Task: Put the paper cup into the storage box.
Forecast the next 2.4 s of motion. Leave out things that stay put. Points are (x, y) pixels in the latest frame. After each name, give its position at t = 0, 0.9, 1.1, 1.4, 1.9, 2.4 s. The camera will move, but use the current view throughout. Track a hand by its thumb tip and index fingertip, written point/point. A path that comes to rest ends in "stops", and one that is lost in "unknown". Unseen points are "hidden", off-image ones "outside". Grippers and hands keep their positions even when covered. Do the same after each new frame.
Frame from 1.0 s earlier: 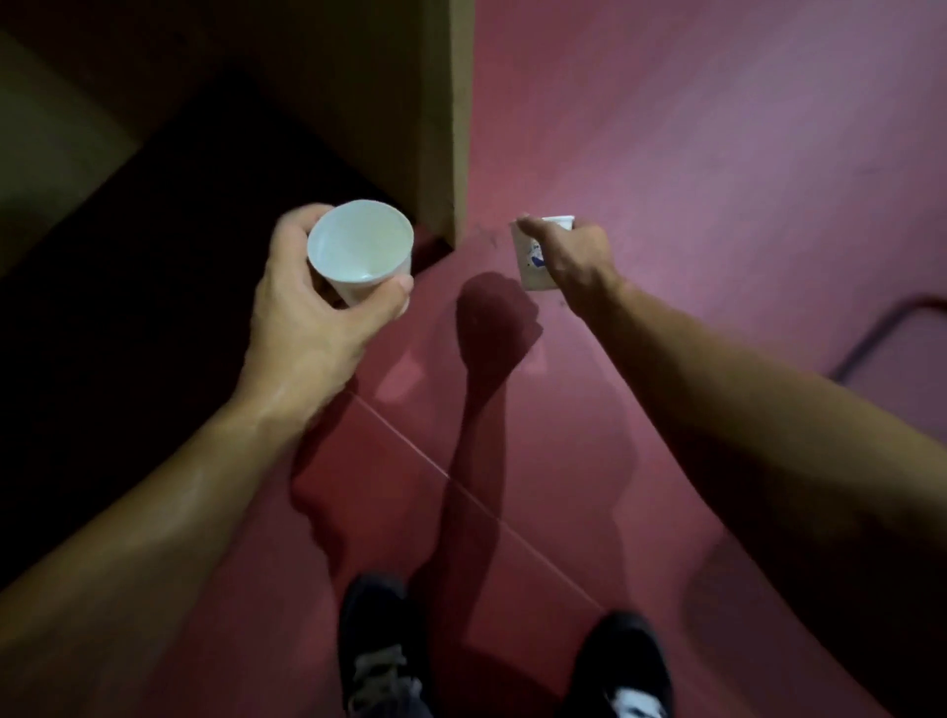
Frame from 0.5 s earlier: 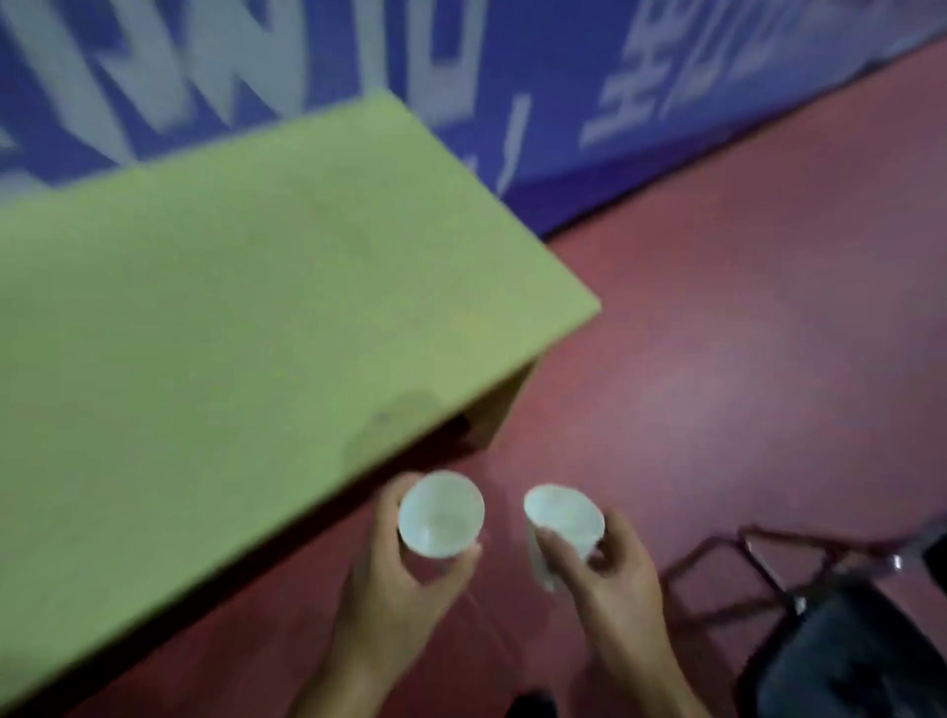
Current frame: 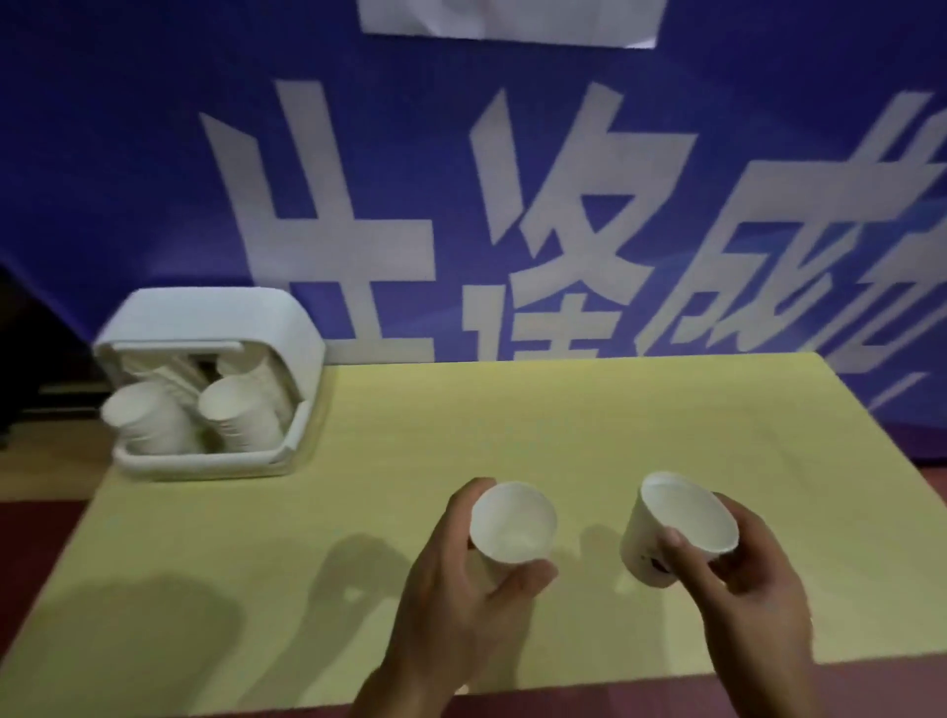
white paper cup: (511, 530) (183, 365) (209, 380) (229, 400) hidden hidden
white paper cup: (675, 530) (263, 383) (260, 377) (260, 364) (206, 358) (225, 392)
left hand: (549, 576)/(491, 482) (217, 369)/(167, 335) (236, 385)/(195, 352) (246, 406)/(224, 375) (164, 361)/(184, 344) (199, 394)/(217, 373)
right hand: (645, 540)/(681, 504) (247, 391)/(279, 367) (246, 385)/(276, 362) (248, 374)/(276, 347) (187, 370)/(224, 336) (201, 408)/(244, 372)

